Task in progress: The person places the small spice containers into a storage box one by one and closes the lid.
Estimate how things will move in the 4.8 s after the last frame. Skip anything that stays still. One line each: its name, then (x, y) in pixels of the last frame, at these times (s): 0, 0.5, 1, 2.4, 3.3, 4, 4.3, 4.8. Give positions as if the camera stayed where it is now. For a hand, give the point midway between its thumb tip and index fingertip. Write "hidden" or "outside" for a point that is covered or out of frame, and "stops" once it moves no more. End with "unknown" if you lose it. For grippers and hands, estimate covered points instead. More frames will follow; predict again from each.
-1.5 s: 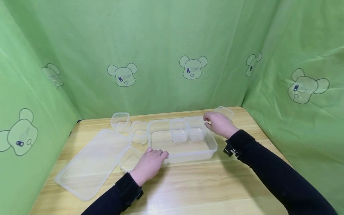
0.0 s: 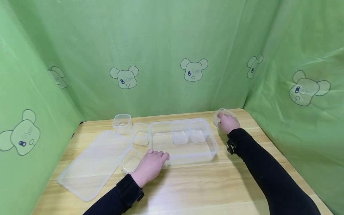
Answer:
small clear plastic container: (224, 118) (224, 120) (224, 123) (231, 120) (213, 123) (202, 134) (202, 139) (202, 145)
right hand: (226, 119) (228, 121) (228, 123) (236, 120) (218, 127) (210, 137) (209, 140) (208, 144)

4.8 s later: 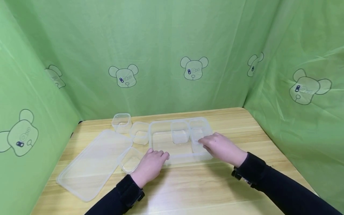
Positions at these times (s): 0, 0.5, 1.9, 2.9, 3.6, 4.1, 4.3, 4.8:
right hand: (209, 143) (209, 145) (212, 149) (213, 149) (214, 137) (218, 133) stops

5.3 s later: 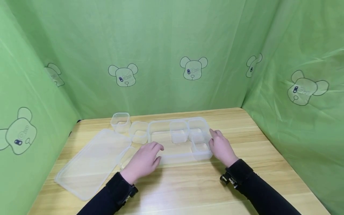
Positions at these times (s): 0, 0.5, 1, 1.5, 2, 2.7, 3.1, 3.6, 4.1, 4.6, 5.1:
small clear plastic container: (128, 158) (130, 159) (132, 160) (132, 160) (134, 160) (130, 140) (137, 128) (152, 127) (157, 133) (158, 135) (159, 135)
left hand: (170, 152) (152, 152) (147, 160) (148, 164) (147, 163) (144, 147) (155, 138) (167, 134) (170, 138) (170, 141) (171, 142)

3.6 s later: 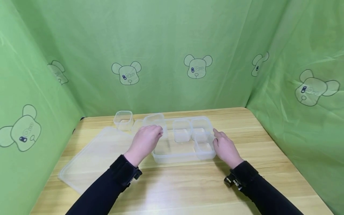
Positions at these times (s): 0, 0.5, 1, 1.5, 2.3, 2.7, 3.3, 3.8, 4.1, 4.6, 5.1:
small clear plastic container: (155, 126) (160, 132) (161, 134) (162, 134) (162, 132) stops
left hand: (170, 133) (173, 138) (173, 141) (174, 141) (173, 138) (172, 137) (175, 134) (167, 131) (159, 129) (154, 134) (153, 136)

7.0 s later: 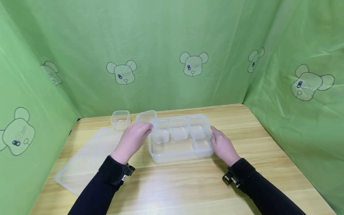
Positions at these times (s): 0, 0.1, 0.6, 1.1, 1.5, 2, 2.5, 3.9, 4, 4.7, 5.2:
small clear plastic container: (147, 122) (150, 123) (164, 129) (173, 136) (178, 139) (179, 142) (181, 144) stops
left hand: (161, 128) (164, 129) (178, 134) (186, 139) (191, 142) (192, 145) (197, 147) (200, 148) (200, 149) (196, 145) (186, 139)

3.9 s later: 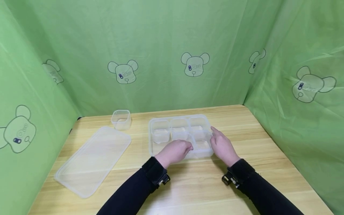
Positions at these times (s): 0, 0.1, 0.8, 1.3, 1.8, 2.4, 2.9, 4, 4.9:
small clear plastic container: (121, 120) (121, 120) (121, 120) (121, 120) (121, 120) (121, 120) (121, 119) (123, 121) (133, 124)
left hand: (200, 149) (200, 149) (196, 146) (187, 140) (160, 127) (143, 119) (138, 118) (138, 123) (145, 123)

